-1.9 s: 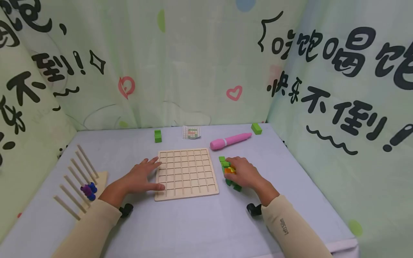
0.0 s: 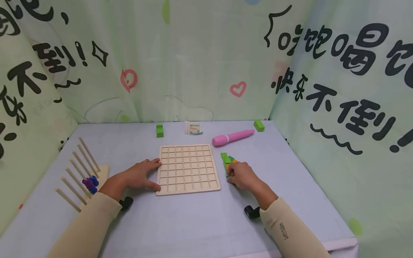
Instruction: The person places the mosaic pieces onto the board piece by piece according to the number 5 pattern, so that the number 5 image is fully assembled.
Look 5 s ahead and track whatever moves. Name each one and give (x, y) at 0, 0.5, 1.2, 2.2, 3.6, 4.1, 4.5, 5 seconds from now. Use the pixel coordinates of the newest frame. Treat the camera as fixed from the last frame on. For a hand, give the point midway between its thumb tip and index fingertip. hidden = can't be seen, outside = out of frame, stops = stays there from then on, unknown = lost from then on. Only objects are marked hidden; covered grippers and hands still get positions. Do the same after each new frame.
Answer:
dark green mosaic tile: (228, 176) (219, 167) (191, 159) (178, 154) stops
right hand: (233, 177) (223, 167) (197, 155) (185, 151) (205, 155) (229, 161) (233, 166) (233, 167)

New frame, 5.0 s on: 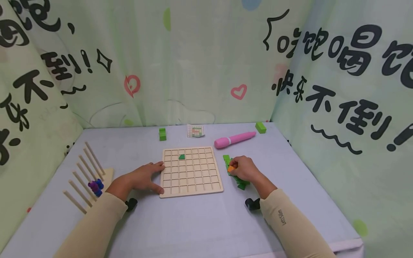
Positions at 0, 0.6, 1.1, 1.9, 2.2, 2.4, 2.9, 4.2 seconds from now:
orange square mosaic tile: (231, 169) (227, 166) (216, 162) (193, 162) (186, 160) (184, 161) stops
right hand: (235, 169) (231, 165) (220, 160) (200, 159) (194, 158) (191, 159) (188, 159) (196, 157)

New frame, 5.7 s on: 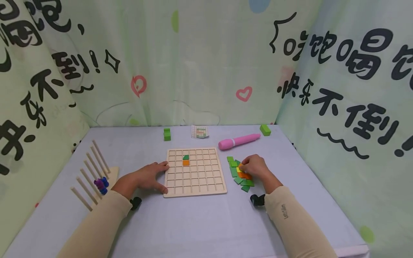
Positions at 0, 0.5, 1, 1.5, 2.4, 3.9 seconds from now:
orange square mosaic tile: (241, 166) (241, 165) (240, 161) (222, 160) (188, 168) (186, 169)
right hand: (246, 166) (246, 165) (246, 161) (229, 159) (194, 165) (193, 166)

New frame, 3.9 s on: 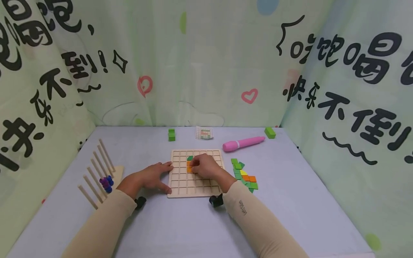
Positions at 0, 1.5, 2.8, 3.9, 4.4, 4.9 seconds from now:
orange square mosaic tile: (252, 179) (252, 179) (247, 170) (201, 168) stops
right hand: (197, 167) (258, 177) (252, 170) (207, 167) stops

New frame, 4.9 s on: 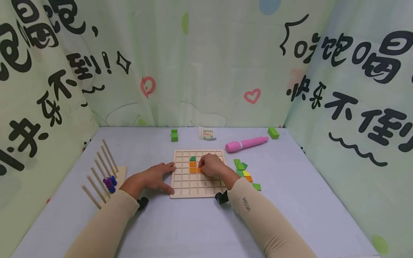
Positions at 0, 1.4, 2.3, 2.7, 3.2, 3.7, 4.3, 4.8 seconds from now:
orange square mosaic tile: (249, 178) (249, 178) (249, 178) (250, 178) (248, 173) (230, 171) (211, 168) (208, 170)
right hand: (206, 168) (246, 171) (254, 178) (255, 179) (253, 173) (235, 169) (217, 167) (213, 167)

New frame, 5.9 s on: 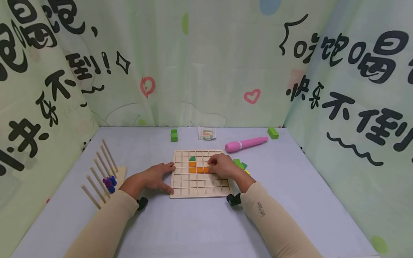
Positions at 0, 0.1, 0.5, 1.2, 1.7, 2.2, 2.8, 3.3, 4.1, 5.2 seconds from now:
light green square mosaic tile: (240, 167) (240, 167) (240, 167) (240, 167) (240, 166) (234, 165) (217, 164) (201, 158) stops
right hand: (214, 165) (217, 164) (233, 162) (245, 165) (245, 166) (238, 164) (222, 162) (207, 157) (205, 157) (219, 160)

